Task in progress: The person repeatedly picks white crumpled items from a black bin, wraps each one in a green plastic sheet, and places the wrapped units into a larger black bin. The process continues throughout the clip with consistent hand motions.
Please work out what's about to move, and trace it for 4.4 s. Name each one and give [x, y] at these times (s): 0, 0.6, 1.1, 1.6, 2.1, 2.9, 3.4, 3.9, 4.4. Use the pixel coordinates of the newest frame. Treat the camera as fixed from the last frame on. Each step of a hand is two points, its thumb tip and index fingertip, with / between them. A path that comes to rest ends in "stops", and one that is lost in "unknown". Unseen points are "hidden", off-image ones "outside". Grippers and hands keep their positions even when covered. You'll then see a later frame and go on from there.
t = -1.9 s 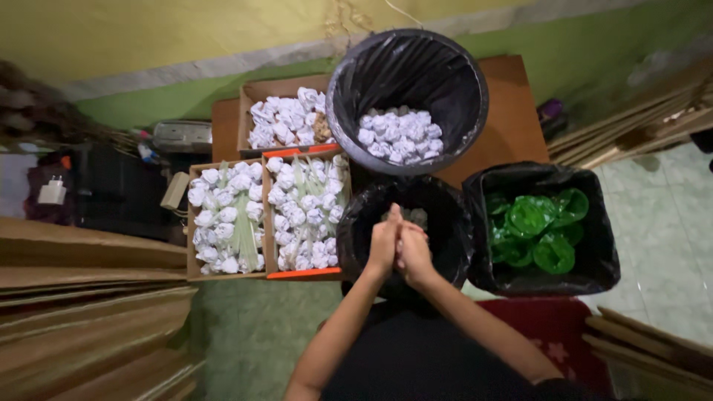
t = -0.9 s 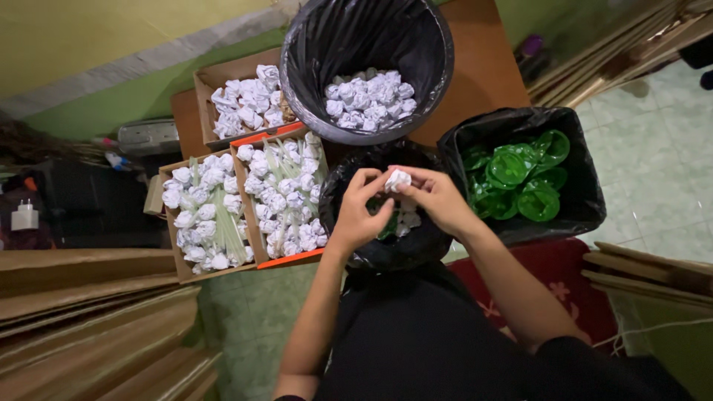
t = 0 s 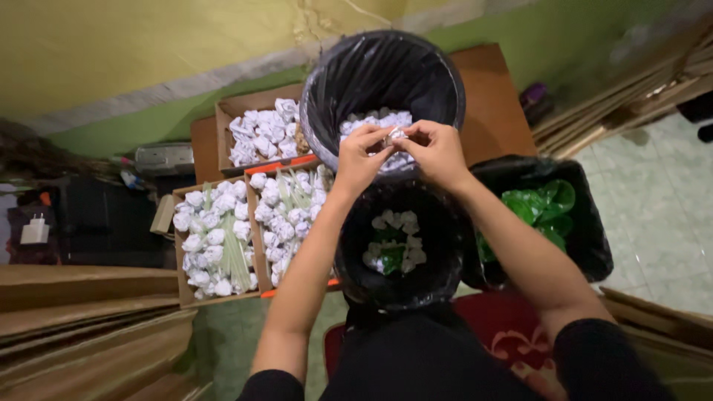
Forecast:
white crumpled paper ball: [394, 136] [372, 120] [368, 136] hidden hidden hidden hidden hidden hidden
white crumpled paper ball: hidden hidden hidden hidden hidden hidden hidden [398, 242] [365, 230]
left hand: [396, 147]/[395, 127] [373, 127]/[367, 122] [356, 140]/[356, 133] [371, 128]/[370, 121] [372, 207]/[374, 213] [368, 214]/[372, 220] [371, 218]/[375, 223] [379, 225]/[375, 223] [375, 230]/[374, 221]
right hand: [397, 140]/[398, 138] [376, 118]/[376, 116] [373, 146]/[377, 137] [391, 127]/[390, 129] [394, 237]/[395, 234] [394, 227]/[396, 225] [400, 228]/[402, 225] [404, 231]/[408, 220] [399, 232]/[408, 228]

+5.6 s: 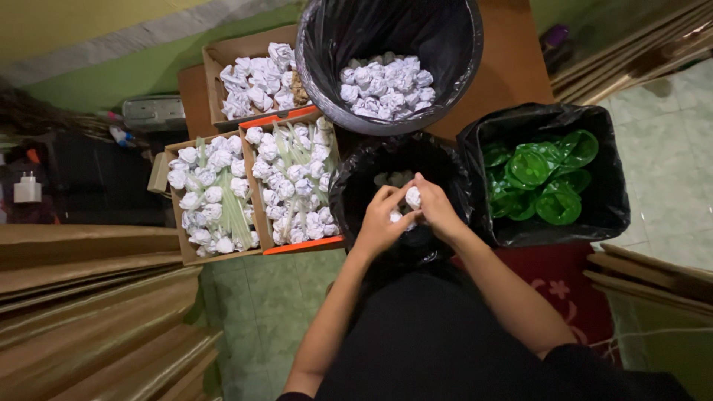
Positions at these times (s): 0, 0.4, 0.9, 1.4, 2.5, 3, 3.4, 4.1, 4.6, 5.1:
white crumpled paper ball: [413, 197] [403, 201] [413, 197] hidden [414, 202] [419, 173] [379, 80] [358, 70] hidden hidden
white crumpled paper ball: [396, 216] [391, 220] [364, 207] hidden [401, 215] [379, 197] [364, 165] [347, 131] [365, 57] [365, 71]
left hand: [417, 214]/[412, 182] [405, 213]/[405, 193] [384, 199]/[376, 179] [391, 184]/[378, 208] [417, 211]/[415, 197] [388, 209]/[385, 171] [375, 170]/[361, 147] [352, 142]/[341, 122] [379, 72]/[372, 41] [355, 86]/[358, 75]
right hand: [420, 175]/[409, 193] [404, 183]/[401, 200] [413, 176]/[401, 185] [424, 169]/[425, 203] [417, 187]/[413, 195] [425, 175]/[422, 165] [381, 92]/[387, 73] [356, 85]/[366, 80] [371, 51]/[366, 55] [366, 83]/[366, 81]

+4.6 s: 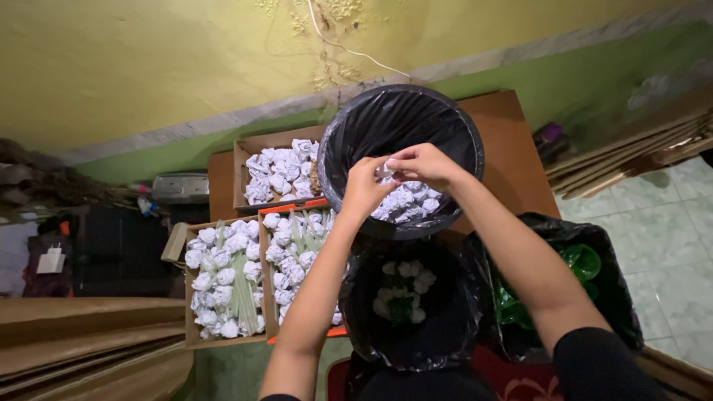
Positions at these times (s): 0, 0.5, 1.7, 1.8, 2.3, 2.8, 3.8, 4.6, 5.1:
white crumpled paper ball: hidden hidden hidden hidden hidden hidden [415, 285] [413, 300] [413, 311]
left hand: [397, 184]/[392, 159] [375, 186]/[377, 177] [379, 265]/[380, 269] [380, 268]/[380, 271] [380, 275]/[379, 277] [383, 277]/[381, 278] [386, 279]/[380, 281] [399, 264]/[417, 292] [378, 263]/[407, 275]
right hand: [391, 164]/[386, 166] [384, 183]/[384, 180] [394, 291]/[390, 286] [380, 299]/[377, 293] [376, 304]/[372, 290] [379, 296]/[373, 286] [416, 276]/[406, 279] [406, 288]/[397, 294] [405, 280]/[405, 301]

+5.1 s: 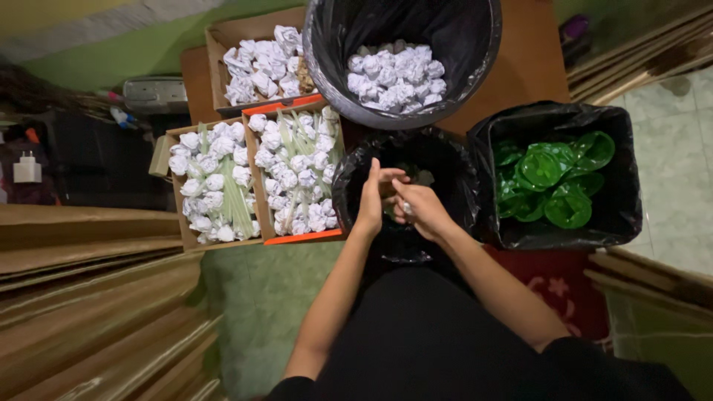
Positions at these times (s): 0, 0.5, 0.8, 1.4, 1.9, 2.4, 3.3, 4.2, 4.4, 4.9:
white crumpled paper ball: [407, 208] [402, 153] [400, 124] [394, 58] hidden hidden hidden hidden hidden hidden
left hand: [371, 163]/[401, 175] [392, 166]/[418, 187] [390, 149]/[406, 171] [402, 57]/[386, 54] [404, 44]/[392, 51] [372, 124]/[380, 124] [368, 176]/[374, 175] [383, 185]/[377, 173] [384, 192]/[376, 178] [398, 183]/[392, 173]
right hand: [400, 178]/[399, 199] [402, 185]/[390, 190] [397, 164]/[385, 175] [396, 57]/[394, 46] [393, 58]/[395, 23] [400, 187]/[396, 178] [388, 222]/[381, 202] [390, 188]/[381, 176] [390, 187]/[382, 179] [415, 184]/[408, 164]

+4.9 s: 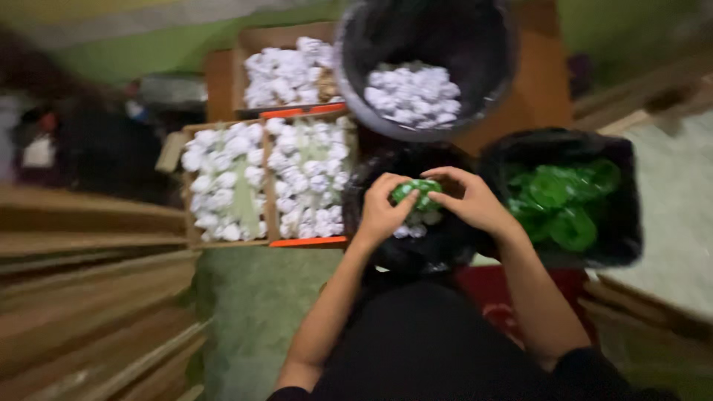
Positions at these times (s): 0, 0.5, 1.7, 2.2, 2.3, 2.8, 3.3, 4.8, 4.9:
crushed green plastic cup: [416, 195] [529, 187] [593, 230] stops
left hand: [414, 193]/[410, 184] [555, 185]/[554, 169] [469, 182]/[469, 183] [416, 186]/[416, 188] [409, 186]/[410, 188] [398, 185]/[400, 187] [407, 192]/[407, 188] [412, 211]/[403, 187] [410, 210]/[407, 193]
right hand: [432, 195]/[427, 176] [569, 198]/[571, 178] [554, 228]/[559, 220] [418, 211]/[419, 198] [417, 205]/[417, 193] [417, 210]/[415, 208] [416, 207]/[420, 193] [418, 195]/[422, 199] [418, 196]/[423, 199]

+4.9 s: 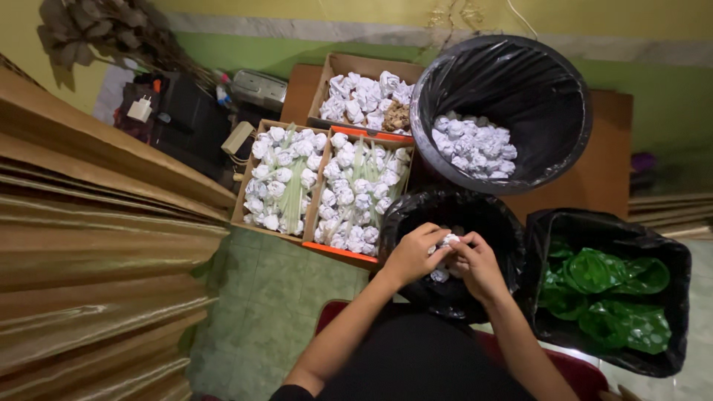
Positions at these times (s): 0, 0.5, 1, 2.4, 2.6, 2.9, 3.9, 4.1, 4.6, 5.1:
white crumpled paper ball: [450, 241] [460, 249] [478, 254] [490, 136] [478, 149] hidden hidden hidden hidden hidden
white crumpled paper ball: [432, 250] [436, 253] [432, 253] [437, 161] [444, 152] [455, 140] [504, 138] hidden hidden hidden
left hand: [447, 249]/[449, 233] [458, 269]/[457, 234] [460, 257]/[457, 242] [445, 165]/[442, 144] [457, 161]/[445, 135] [468, 150]/[455, 119] [506, 144]/[516, 124] [527, 136]/[535, 121] [461, 206]/[461, 211] [433, 218]/[436, 225]
right hand: [457, 241]/[460, 245] [473, 234]/[459, 234] [483, 231]/[482, 258] [486, 143]/[492, 133] [478, 156]/[478, 143] [477, 151]/[477, 133] [520, 147]/[519, 143] [524, 137]/[531, 124] [474, 224]/[475, 222] [428, 249]/[429, 249]

